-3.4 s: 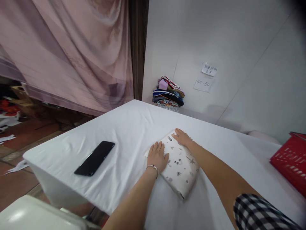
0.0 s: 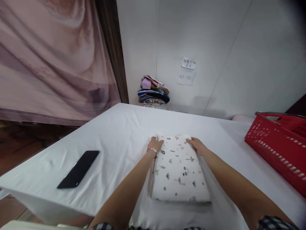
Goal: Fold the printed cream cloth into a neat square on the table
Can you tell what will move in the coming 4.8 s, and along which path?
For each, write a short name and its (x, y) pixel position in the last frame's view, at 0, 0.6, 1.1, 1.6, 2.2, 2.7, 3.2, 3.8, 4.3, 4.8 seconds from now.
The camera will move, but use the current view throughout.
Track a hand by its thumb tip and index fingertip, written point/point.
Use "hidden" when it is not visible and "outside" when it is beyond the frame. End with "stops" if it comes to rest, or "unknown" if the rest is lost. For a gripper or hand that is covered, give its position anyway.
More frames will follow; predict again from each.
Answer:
printed cream cloth: (178, 167) (177, 167) (178, 166) (176, 165) (167, 154) (166, 155) (164, 157) stops
left hand: (163, 141)/(155, 138) (163, 138)/(152, 137) (163, 138)/(165, 135) (159, 138)/(155, 131) (148, 134)/(141, 132) (144, 133)/(142, 132) (145, 134)/(144, 132) stops
right hand: (186, 140)/(186, 139) (188, 136)/(187, 128) (191, 140)/(186, 127) (188, 134)/(186, 126) (168, 131)/(169, 125) (156, 133)/(154, 134) (148, 130)/(149, 132) (147, 131)/(148, 133) (145, 132)/(145, 134) (143, 132)/(146, 135)

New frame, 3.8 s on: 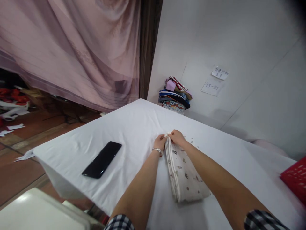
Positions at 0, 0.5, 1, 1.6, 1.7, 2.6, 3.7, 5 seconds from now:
printed cream cloth: (185, 169) (184, 168) (185, 168) (184, 168) (185, 168) (189, 164) (189, 164) (186, 170)
right hand: (170, 135)/(170, 137) (168, 136)/(168, 138) (166, 135)/(168, 139) (167, 135)/(168, 138) (167, 135)/(169, 138) (180, 209)/(173, 189) (172, 208)/(169, 178) (169, 147)/(171, 139)

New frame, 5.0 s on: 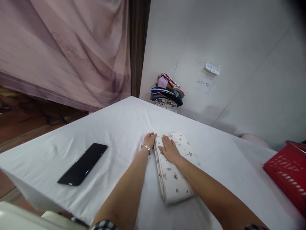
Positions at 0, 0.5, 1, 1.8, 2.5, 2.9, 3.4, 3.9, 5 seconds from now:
printed cream cloth: (176, 168) (176, 167) (177, 168) (179, 166) (178, 165) (179, 163) (179, 162) (187, 160) (187, 157)
left hand: (157, 134)/(155, 134) (160, 133)/(153, 131) (157, 135)/(153, 133) (158, 135)/(153, 132) (157, 135)/(152, 133) (157, 134)/(152, 133) (158, 134)/(153, 133) (163, 139)/(157, 135) (164, 139)/(157, 135)
right hand: (159, 147)/(161, 138) (159, 146)/(162, 137) (162, 143)/(164, 135) (182, 135)/(183, 136) (178, 133)/(181, 134) (193, 152)/(192, 156) (206, 175)/(203, 173) (212, 165)/(214, 162) (183, 173)/(183, 174)

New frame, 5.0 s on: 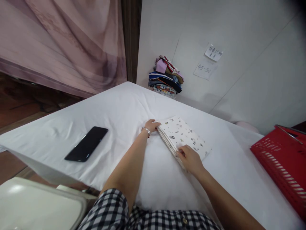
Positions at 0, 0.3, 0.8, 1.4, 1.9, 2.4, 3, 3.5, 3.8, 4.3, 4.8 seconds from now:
left hand: (161, 123)/(155, 120) (161, 123)/(156, 120) (162, 123)/(156, 120) (164, 134)/(169, 133) (166, 135)/(168, 135) (166, 137)/(169, 138) (166, 136)/(170, 137) (168, 137)/(169, 139) (168, 143)/(168, 144) stops

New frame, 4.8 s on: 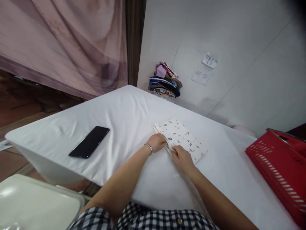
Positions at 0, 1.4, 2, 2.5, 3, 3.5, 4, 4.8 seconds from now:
printed cream cloth: (181, 141) (182, 143) (179, 140) (180, 139) (181, 140) (180, 142) (179, 145) (181, 152)
left hand: (164, 143)/(165, 145) (160, 127)/(156, 129) (154, 124)/(152, 124) (154, 125)/(155, 123) (155, 125)/(156, 124) (158, 123)/(155, 120) (157, 128)/(155, 124) (159, 146)/(150, 141)
right hand: (174, 152)/(172, 151) (172, 153)/(168, 152) (169, 153)/(167, 154) (170, 143)/(165, 145) (157, 154)/(157, 141) (194, 162)/(191, 158) (196, 160)/(192, 164) (203, 166)/(198, 165)

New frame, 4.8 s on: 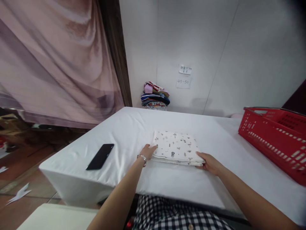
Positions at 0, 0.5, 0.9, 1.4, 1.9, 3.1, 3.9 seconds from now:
printed cream cloth: (175, 147) (175, 149) (177, 148) (176, 142) (170, 135) (171, 137) (172, 137)
left hand: (156, 147)/(149, 146) (155, 145)/(149, 145) (154, 146)/(149, 146) (155, 138)/(151, 136) (153, 138)/(147, 137) (162, 148)/(160, 142) (165, 149)/(166, 148)
right hand: (195, 153)/(193, 155) (197, 150)/(194, 153) (195, 143)/(193, 145) (191, 133)/(194, 129) (186, 133)/(191, 131) (181, 153)/(179, 143) (176, 148)/(173, 148)

